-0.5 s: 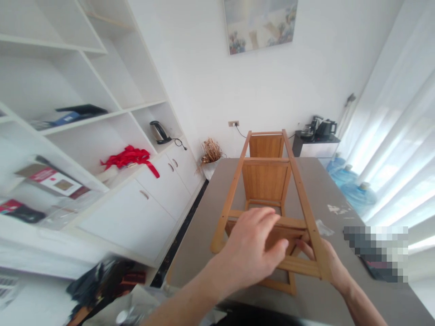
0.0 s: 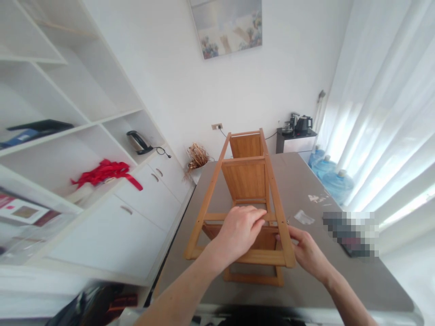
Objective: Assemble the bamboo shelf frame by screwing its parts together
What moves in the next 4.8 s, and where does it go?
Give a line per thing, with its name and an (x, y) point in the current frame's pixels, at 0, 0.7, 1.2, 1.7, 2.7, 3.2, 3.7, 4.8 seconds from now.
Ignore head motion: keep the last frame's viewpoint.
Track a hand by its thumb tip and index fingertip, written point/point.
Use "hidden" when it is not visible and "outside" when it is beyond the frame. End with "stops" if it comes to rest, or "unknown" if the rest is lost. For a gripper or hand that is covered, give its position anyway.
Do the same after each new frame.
bamboo shelf frame: (245, 199) (249, 195) (252, 189) (250, 188) (245, 192) (246, 191) (244, 193) (241, 193)
small metal screw: hidden hidden (291, 219) (287, 217) (279, 210) (279, 212) (277, 213) (271, 211)
left hand: (264, 220)/(269, 216) (264, 216)/(272, 212) (265, 213)/(272, 208) (263, 212)/(270, 207) (270, 219)/(269, 216) (267, 218)/(270, 217) (270, 231)/(272, 223) (268, 232)/(269, 226)
right hand: (282, 239)/(273, 235) (294, 227)/(284, 217) (298, 218)/(292, 218) (291, 213)/(290, 217) (287, 211)/(279, 217) (289, 215)/(280, 218) (287, 215)/(280, 221) (280, 213)/(286, 223)

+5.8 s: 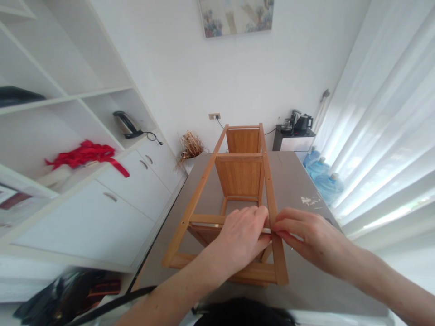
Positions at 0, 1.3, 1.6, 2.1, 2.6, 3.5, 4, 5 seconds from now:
bamboo shelf frame: (238, 199) (245, 198) (248, 198) (250, 195) (251, 196) (254, 196) (257, 196) (237, 228)
left hand: (267, 237)/(264, 229) (284, 224)/(270, 227) (288, 225)/(274, 228) (287, 225)/(278, 230) (288, 228)/(276, 231) (287, 228)/(278, 229) (288, 229)/(283, 230) (277, 287)/(288, 255)
right hand: (283, 232)/(277, 240) (290, 240)/(279, 228) (284, 243)/(274, 242) (284, 244)/(274, 243) (284, 243)/(274, 242) (286, 243)/(276, 243) (288, 244)/(278, 242) (274, 254)/(270, 252)

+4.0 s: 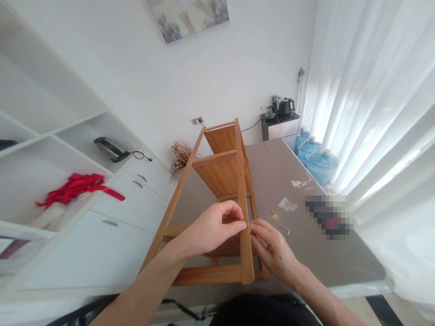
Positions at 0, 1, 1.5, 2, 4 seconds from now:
bamboo shelf frame: (214, 197) (201, 233) (226, 308) (236, 324) (215, 291)
left hand: (244, 224)/(241, 225) (238, 284)/(244, 250) (236, 297)/(246, 282) (239, 314)/(254, 285) (165, 280)/(169, 266)
right hand: (251, 238)/(243, 238) (244, 250)/(240, 249) (250, 270)/(246, 262) (257, 281)/(251, 270) (269, 225)/(268, 225)

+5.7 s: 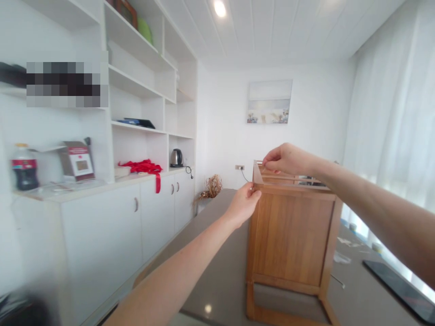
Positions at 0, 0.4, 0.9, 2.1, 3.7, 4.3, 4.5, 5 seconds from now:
bamboo shelf frame: (292, 235) (291, 230) (290, 231) (283, 241) (293, 242) (296, 246) stops
small metal screw: (263, 165) (258, 166) (255, 169) (249, 181) (257, 178) (261, 181) (263, 181) (265, 177)
right hand: (269, 169)/(264, 170) (267, 170)/(262, 175) (263, 175)/(260, 178) (262, 190)/(258, 184) (265, 191)/(263, 186) (265, 193)/(265, 189) (266, 194)/(265, 189) (267, 190)/(267, 188)

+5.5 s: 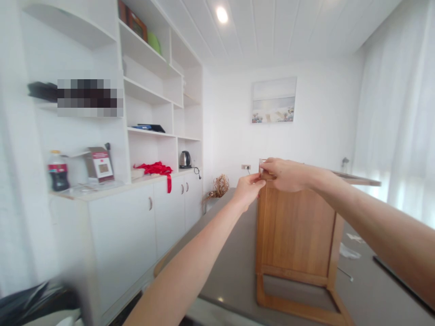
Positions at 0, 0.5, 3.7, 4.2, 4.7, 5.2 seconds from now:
bamboo shelf frame: (298, 234) (294, 234) (272, 209) (275, 210) (280, 213) (278, 215)
left hand: (266, 183)/(269, 178) (264, 184)/(267, 176) (257, 180)/(264, 177) stops
right hand: (269, 183)/(270, 182) (268, 184)/(267, 182) (263, 178)/(252, 176) (262, 178)/(255, 179) unknown

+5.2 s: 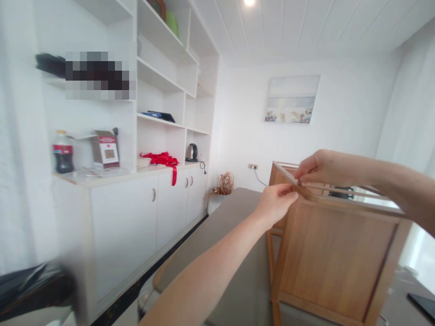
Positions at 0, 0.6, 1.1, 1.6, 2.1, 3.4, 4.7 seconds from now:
bamboo shelf frame: (333, 249) (335, 252) (338, 259) (341, 262) (336, 260) (332, 261) (374, 265)
left hand: (300, 195)/(304, 192) (305, 190)/(304, 186) (300, 195)/(300, 189) (300, 194)/(300, 180) (300, 194)/(304, 189) (298, 193)/(303, 191) (319, 182)/(319, 183)

